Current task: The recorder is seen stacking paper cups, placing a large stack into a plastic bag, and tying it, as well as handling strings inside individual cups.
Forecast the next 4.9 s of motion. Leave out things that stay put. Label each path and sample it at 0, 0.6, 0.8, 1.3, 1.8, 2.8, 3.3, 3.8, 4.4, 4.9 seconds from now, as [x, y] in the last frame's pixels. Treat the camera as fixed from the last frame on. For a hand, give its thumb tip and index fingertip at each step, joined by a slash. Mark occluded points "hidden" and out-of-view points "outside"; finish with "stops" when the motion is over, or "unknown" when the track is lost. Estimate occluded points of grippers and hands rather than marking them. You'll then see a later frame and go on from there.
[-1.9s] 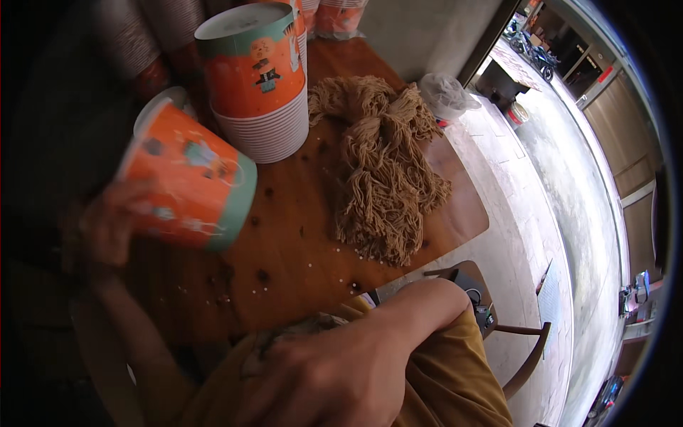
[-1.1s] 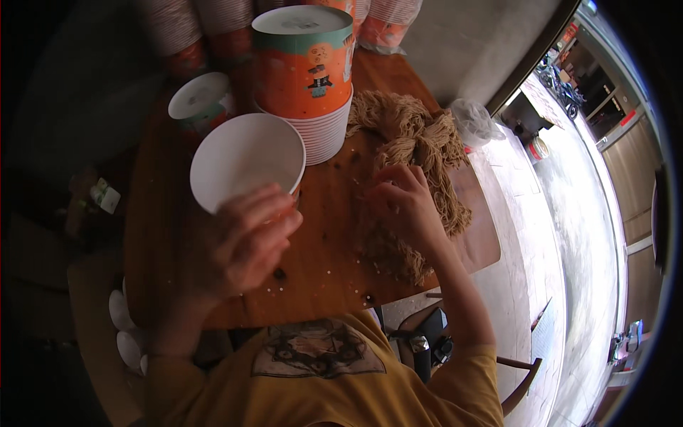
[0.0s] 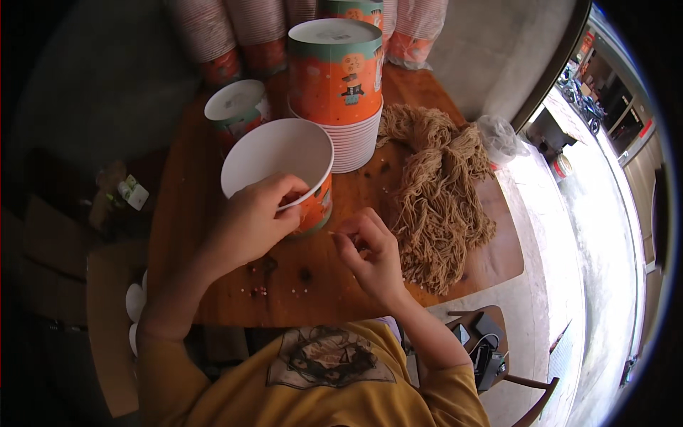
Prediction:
orange paper bucket: [281, 177] [304, 174] [304, 175] [305, 176] [309, 179] [303, 185] [299, 201] [251, 210] [269, 207] [270, 206]
strand of brown twine: [357, 239] [383, 216] [375, 223] [391, 216] [393, 219] [345, 197] [366, 227] [377, 208] [333, 213] [391, 213]
left hand: [300, 211]/[301, 192] [297, 211]/[302, 195] [304, 219]/[310, 201] [318, 228]/[331, 204] [330, 214]/[334, 219] [330, 208]/[340, 181] [353, 218]/[356, 220] [298, 203]/[300, 211] [332, 222]/[330, 230] [330, 209]/[332, 220]
right hand: [339, 238]/[343, 238] [326, 242]/[326, 229] [322, 260]/[317, 253] [331, 223]/[342, 219] [339, 225]/[350, 225] [345, 211]/[344, 212] [369, 189]/[362, 192] [315, 214]/[314, 190] [329, 193]/[333, 192] [330, 233]/[339, 233]

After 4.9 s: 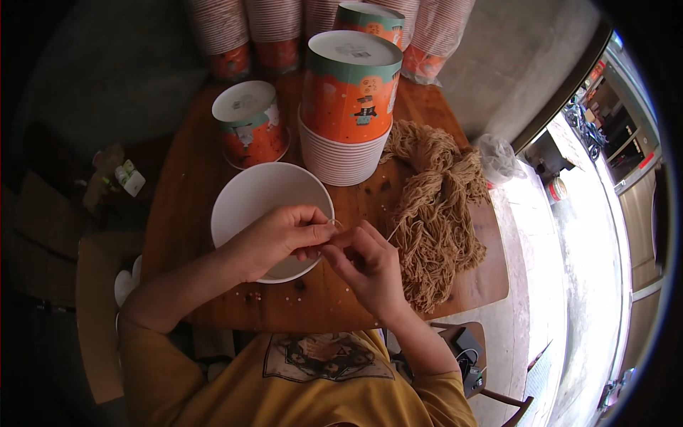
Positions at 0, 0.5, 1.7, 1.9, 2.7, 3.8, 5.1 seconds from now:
orange paper bucket: [273, 220] [273, 220] [282, 214] stops
strand of brown twine: [388, 237] [386, 237] [351, 239] [351, 246] [356, 242] [356, 245] [350, 250]
left hand: [331, 229]/[331, 239] [316, 233]/[326, 221] [326, 245]/[329, 231] [324, 240]/[320, 231] [329, 244]/[330, 232] [327, 246]/[332, 228] [330, 241]/[331, 235]
right hand: [328, 251]/[336, 251] [331, 252]/[326, 241] [337, 243]/[345, 238] [336, 249]/[342, 242] [338, 244]/[349, 242] [342, 246]/[347, 237] [333, 255]/[349, 238]

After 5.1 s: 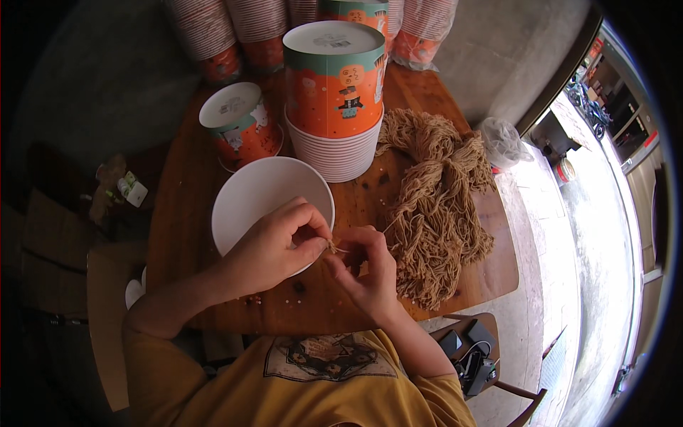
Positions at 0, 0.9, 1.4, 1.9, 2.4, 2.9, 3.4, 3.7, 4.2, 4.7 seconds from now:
orange paper bucket: [273, 216] [272, 214] [276, 213] [277, 212] [277, 213] [280, 215] [279, 215] [319, 222] [310, 210] [311, 203]
strand of brown twine: [344, 251] [347, 249] [339, 245] [344, 249] [343, 248] [340, 250] [348, 257] [308, 246] [296, 230] [306, 202]
left hand: [321, 243]/[322, 236] [322, 244]/[321, 230] [321, 237]/[325, 227] [323, 245]/[331, 238] [328, 242]/[327, 236] [324, 243]/[327, 237] [299, 282]/[298, 263] [260, 271]/[270, 265] [286, 238]/[281, 237] [280, 259]/[271, 248]
right hand: [327, 257]/[343, 238] [329, 255]/[340, 236] [338, 252]/[346, 242] [341, 257]/[356, 244] [342, 255]/[353, 248] [339, 258]/[347, 250] [375, 266]/[377, 261] [327, 235]/[328, 228] [304, 224]/[314, 222] [316, 193]/[327, 190]

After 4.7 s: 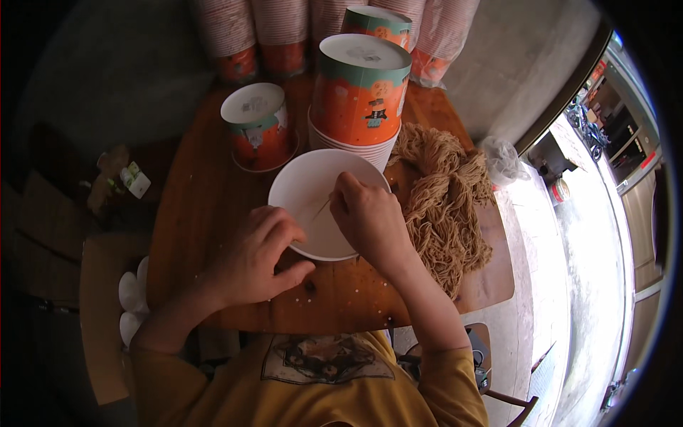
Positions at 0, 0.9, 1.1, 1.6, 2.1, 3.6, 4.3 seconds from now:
orange paper bucket: [329, 205] [299, 199] [313, 196] [313, 196] [313, 196] [309, 191] [308, 191]
strand of brown twine: [327, 203] [369, 178] [380, 183] [390, 185] [369, 196] stops
left hand: [300, 255]/[294, 244] [245, 179]/[251, 177] [293, 179]/[294, 159] [357, 268]/[366, 279] [359, 260]/[350, 288] [330, 237]/[335, 227] [330, 237]/[339, 215]
right hand: [337, 195]/[347, 193] [440, 176]/[428, 176] [421, 170]/[403, 166] [422, 181]/[408, 171] [367, 271]/[356, 251] [353, 251]/[359, 241] [348, 238]/[357, 238]

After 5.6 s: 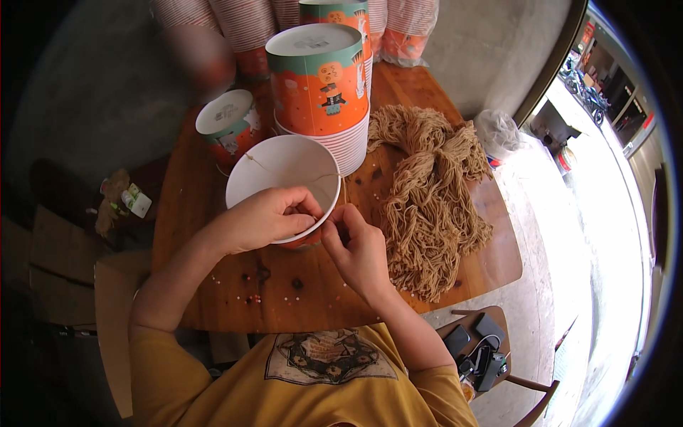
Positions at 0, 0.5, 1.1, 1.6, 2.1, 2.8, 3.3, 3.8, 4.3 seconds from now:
orange paper bucket: [284, 191] [278, 193] [276, 196] [287, 196] [286, 196] [289, 198] [291, 199] [289, 198] [300, 196]
strand of brown twine: [344, 184] [340, 183] [341, 182] [333, 175] [341, 170] [348, 177] [350, 185] [350, 184] [359, 189]
left hand: [314, 218]/[317, 220] [314, 220]/[313, 221] [309, 200]/[312, 199] [326, 220]/[331, 216] [329, 214]/[337, 211] [335, 217]/[339, 221] [332, 216]/[338, 215] [328, 219]/[331, 206] [329, 229]/[335, 212]
right hand: [327, 224]/[334, 227] [325, 226]/[331, 229] [332, 234]/[338, 232] [323, 207]/[326, 202] [330, 214]/[333, 206] [345, 229]/[353, 216] [330, 238]/[339, 233] [340, 233]/[347, 220] [343, 228]/[349, 227]

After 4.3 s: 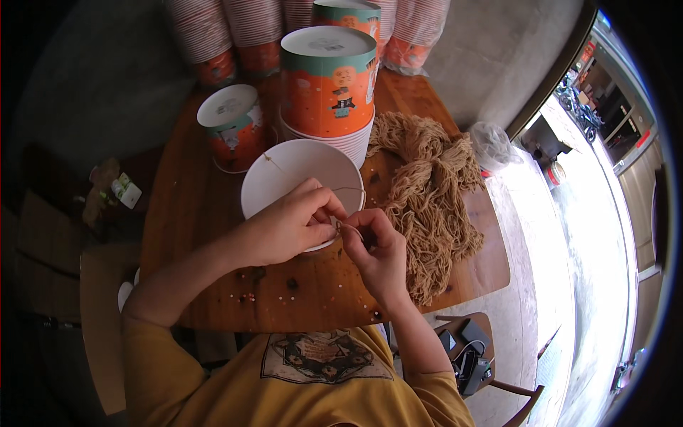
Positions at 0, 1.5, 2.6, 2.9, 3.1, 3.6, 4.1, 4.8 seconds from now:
left hand: [330, 230]/[337, 214] [334, 226]/[335, 210] [343, 233]/[350, 202] [341, 229]/[347, 208] [340, 228]/[344, 220] [334, 225]/[336, 222] [335, 222]/[334, 216] [319, 258]/[324, 246]
right hand: [344, 230]/[349, 229] [343, 236]/[354, 230] [350, 230]/[360, 223] [353, 229]/[359, 225] [357, 228]/[360, 223] [365, 226]/[369, 224] [354, 241]/[357, 226] [385, 228]/[390, 220]

